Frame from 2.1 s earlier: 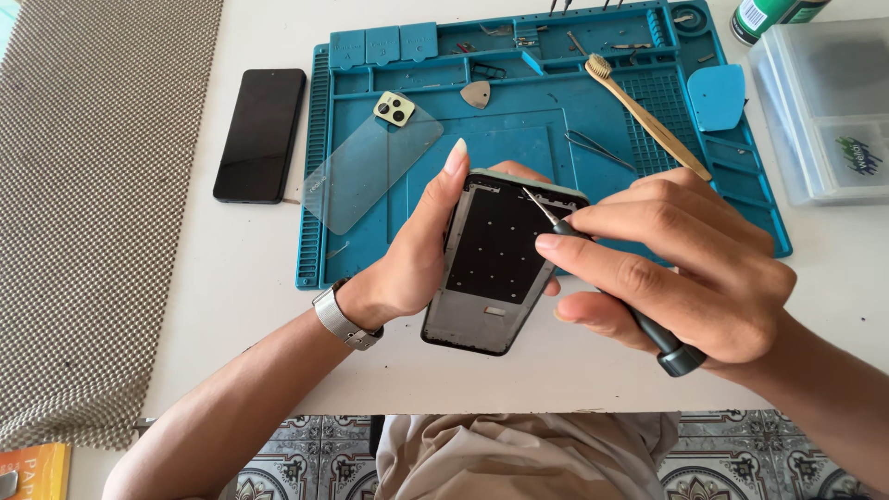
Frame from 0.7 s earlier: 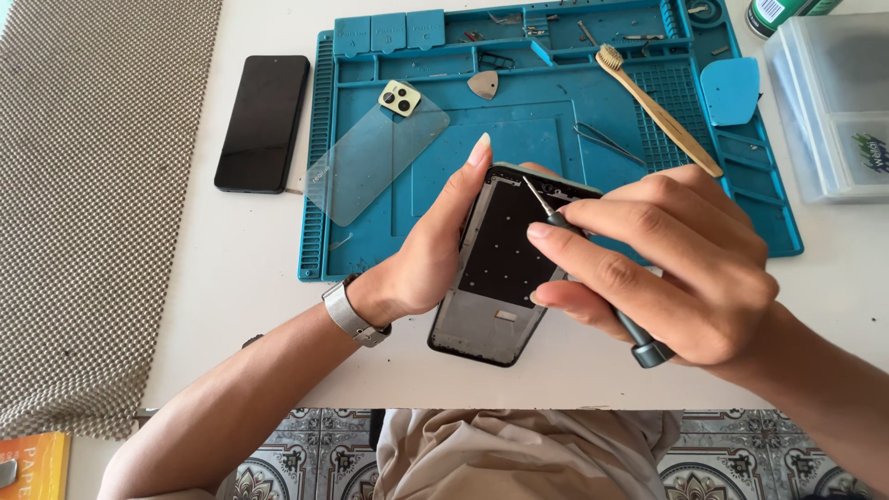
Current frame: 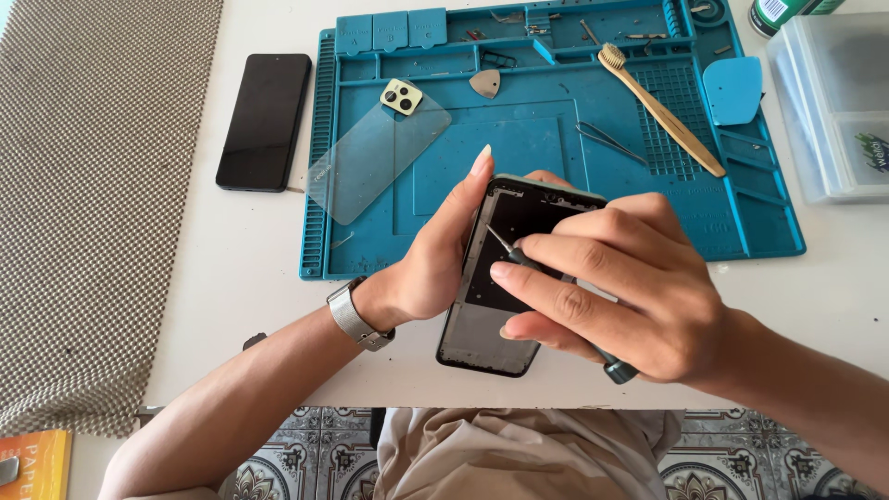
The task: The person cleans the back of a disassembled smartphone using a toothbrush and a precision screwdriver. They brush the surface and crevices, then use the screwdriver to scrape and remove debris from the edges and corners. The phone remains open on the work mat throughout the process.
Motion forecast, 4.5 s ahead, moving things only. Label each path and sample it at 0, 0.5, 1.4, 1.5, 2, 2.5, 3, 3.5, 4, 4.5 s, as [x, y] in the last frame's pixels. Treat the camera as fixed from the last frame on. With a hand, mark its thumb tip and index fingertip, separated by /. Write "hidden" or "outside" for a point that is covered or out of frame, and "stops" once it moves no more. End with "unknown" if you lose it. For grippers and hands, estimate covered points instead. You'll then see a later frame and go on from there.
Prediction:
disassembled smartphone frame: [508, 275] [506, 245] [450, 193] [450, 195] [450, 198] [449, 198] [453, 193] [443, 187] [467, 199] [472, 204]
dark grey precision screwdriver: [556, 303] [528, 353] [525, 297] [526, 295] [565, 257] [572, 253] [570, 254] [578, 202] [559, 208] [560, 207]
left hand: [481, 148]/[572, 215] [429, 127]/[551, 178] [346, 126]/[488, 116] [350, 128]/[493, 118] [348, 130]/[498, 124] [351, 135]/[503, 123] [360, 132]/[497, 118] [341, 119]/[472, 103] [386, 154]/[506, 136] [399, 171]/[509, 138]
right hand: [502, 331]/[503, 272] [472, 372]/[469, 315] [480, 308]/[467, 295] [481, 305]/[470, 296] [508, 265]/[505, 273] [523, 261]/[527, 264] [524, 265]/[537, 265] [548, 214]/[540, 163] [528, 194]/[520, 136] [528, 193]/[524, 132]

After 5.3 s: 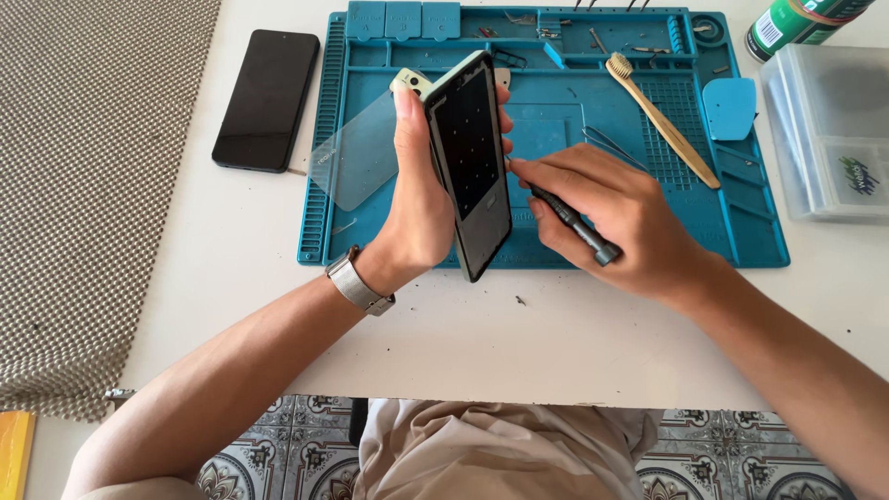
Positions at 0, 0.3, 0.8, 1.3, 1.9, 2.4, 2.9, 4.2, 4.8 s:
disassembled smartphone frame: [471, 167] [468, 165] [473, 167] [462, 160] [403, 125] [408, 129] [407, 132] [424, 158] [480, 143]
dark grey precision screwdriver: [560, 211] [578, 219] [579, 225] [614, 177] [604, 183] [604, 183] [604, 183] [563, 159] [604, 126]
left hand: [393, 94]/[504, 97] [387, 101]/[499, 103] [396, 109]/[509, 101] [371, 72]/[501, 92] [266, 55]/[415, 48] [268, 64]/[427, 54] [269, 74]/[425, 51] [295, 47]/[458, 57] [374, 72]/[475, 50]
right hand: [535, 205]/[519, 166] [545, 218]/[525, 190] [543, 231]/[523, 228] [569, 185]/[573, 162] [632, 182]/[629, 112] outside unknown

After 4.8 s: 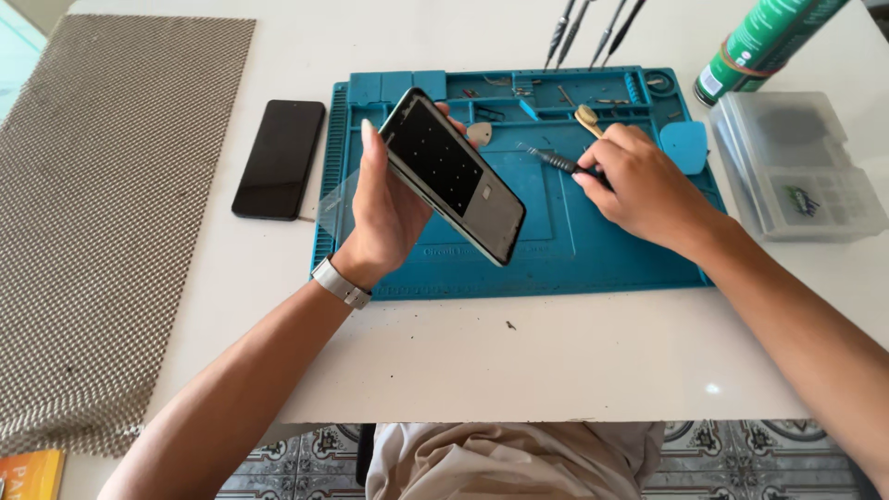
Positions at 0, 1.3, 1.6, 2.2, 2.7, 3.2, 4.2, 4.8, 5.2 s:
disassembled smartphone frame: [456, 181] [488, 210] [489, 208] [488, 209] [487, 208] [488, 208] [490, 213] [482, 237] [507, 224]
dark grey precision screwdriver: [567, 165] [551, 205] [553, 208] [552, 208] [550, 209] [550, 209] [559, 209] [634, 176] [635, 125]
left hand: [367, 130]/[447, 110] [415, 156]/[486, 143] [417, 156]/[486, 141] [415, 156]/[486, 142] [415, 154]/[486, 140] [415, 156]/[486, 141] [441, 190]/[479, 154] [430, 261]/[444, 190] [460, 260]/[454, 186]
right hand: [578, 185]/[588, 171] [552, 222]/[587, 220] [548, 225]/[584, 224] [547, 225]/[584, 225] [547, 227]/[583, 226] [548, 226]/[583, 228] [562, 227]/[597, 230] [647, 176]/[664, 181] [667, 120]/[661, 117]

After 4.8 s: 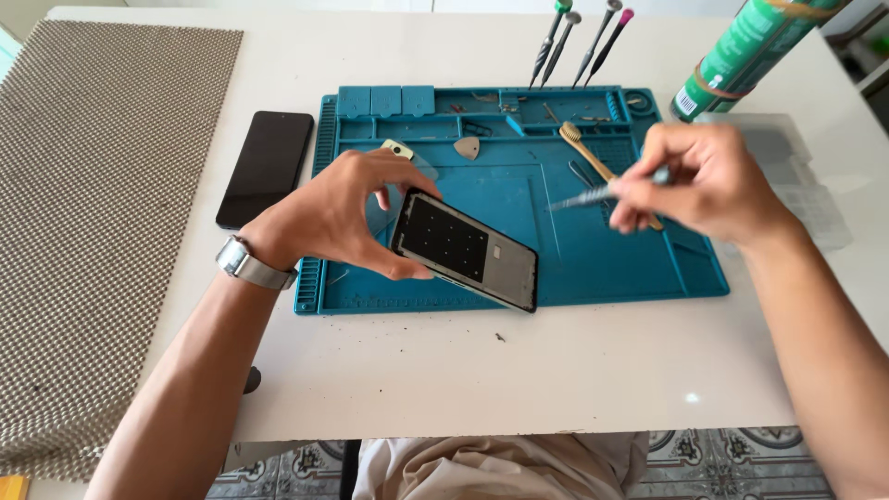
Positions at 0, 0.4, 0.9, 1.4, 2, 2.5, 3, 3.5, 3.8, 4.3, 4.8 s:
disassembled smartphone frame: [465, 251] [489, 238] [485, 240] [488, 238] [487, 239] [480, 241] [481, 240] [476, 245] [479, 240] [479, 237] [475, 248]
dark grey precision screwdriver: [611, 190] [612, 141] [602, 174] [592, 186] [590, 192] [580, 198] [519, 196] [455, 197] [510, 192] [559, 194] [446, 204]
left hand: [413, 276]/[427, 205] [444, 275]/[437, 201] [457, 288]/[438, 197] [475, 286]/[467, 199] [466, 284]/[454, 208] [417, 285]/[413, 207] stops
right hand: [623, 191]/[639, 196] [641, 137]/[635, 134] [589, 167]/[593, 174] [563, 196]/[556, 197] [559, 204]/[551, 202] [547, 212]/[543, 205] [490, 212]/[487, 208] [429, 215]/[428, 211] [479, 209]/[474, 207] [524, 208]/[520, 206] [420, 219]/[414, 213]

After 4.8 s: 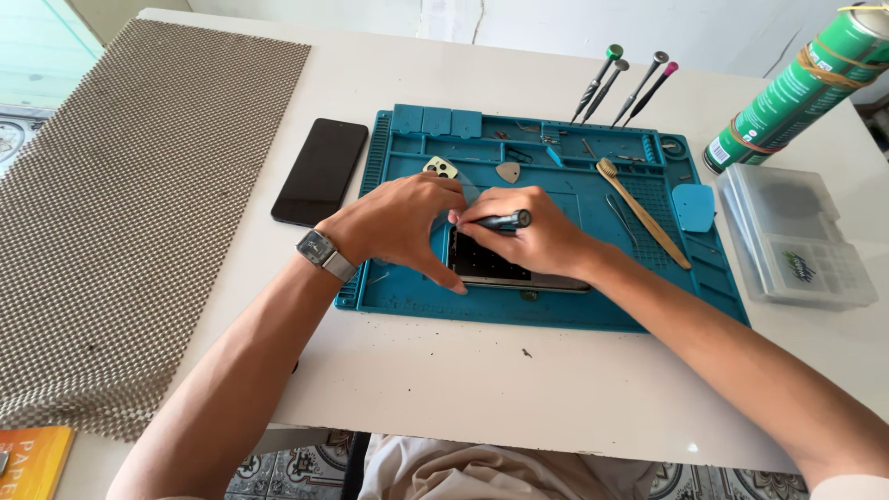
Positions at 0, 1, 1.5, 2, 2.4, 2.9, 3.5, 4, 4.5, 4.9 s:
dark grey precision screwdriver: [493, 222] [599, 224] [491, 225] [488, 233] [493, 222] [496, 217] [495, 214] [496, 228] [587, 230] [626, 242]
right hand: [468, 233]/[462, 227] [566, 234]/[557, 231] [464, 237]/[459, 230] [457, 242]/[456, 237] [462, 233]/[455, 231] [464, 228]/[454, 225] [462, 227]/[452, 221] [467, 233]/[465, 227] [554, 237]/[549, 235] [589, 245]/[592, 245]

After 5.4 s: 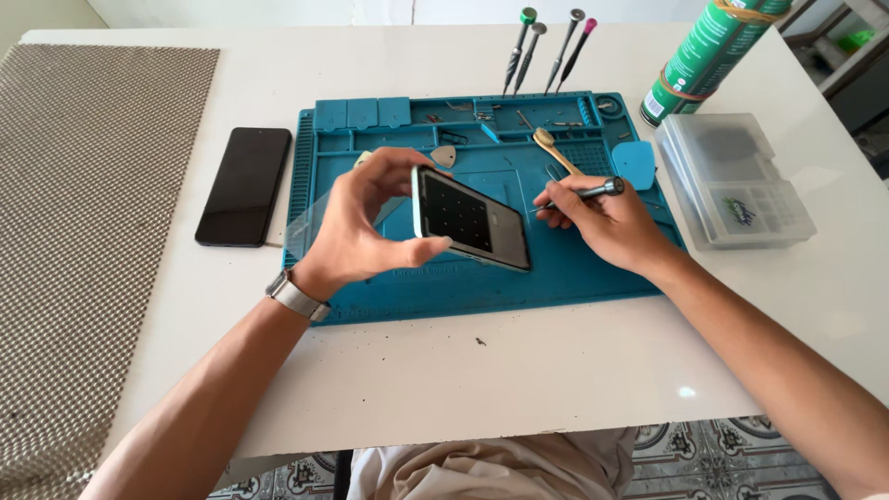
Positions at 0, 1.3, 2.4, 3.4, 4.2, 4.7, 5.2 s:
disassembled smartphone frame: [471, 219] [438, 203] stops
dark grey precision screwdriver: [578, 196] [544, 223] [541, 226] [535, 268] [525, 236] [528, 236] [536, 236]
left hand: [430, 245]/[426, 166] [490, 283]/[476, 203] [489, 283]/[479, 203] [487, 278]/[479, 200] [486, 277]/[476, 204] stops
right hand: [550, 190]/[538, 206] [523, 220]/[506, 209] [519, 219]/[502, 213] [511, 260]/[504, 252] [504, 229]/[495, 222] [505, 227]/[496, 224] [514, 223]/[501, 234]

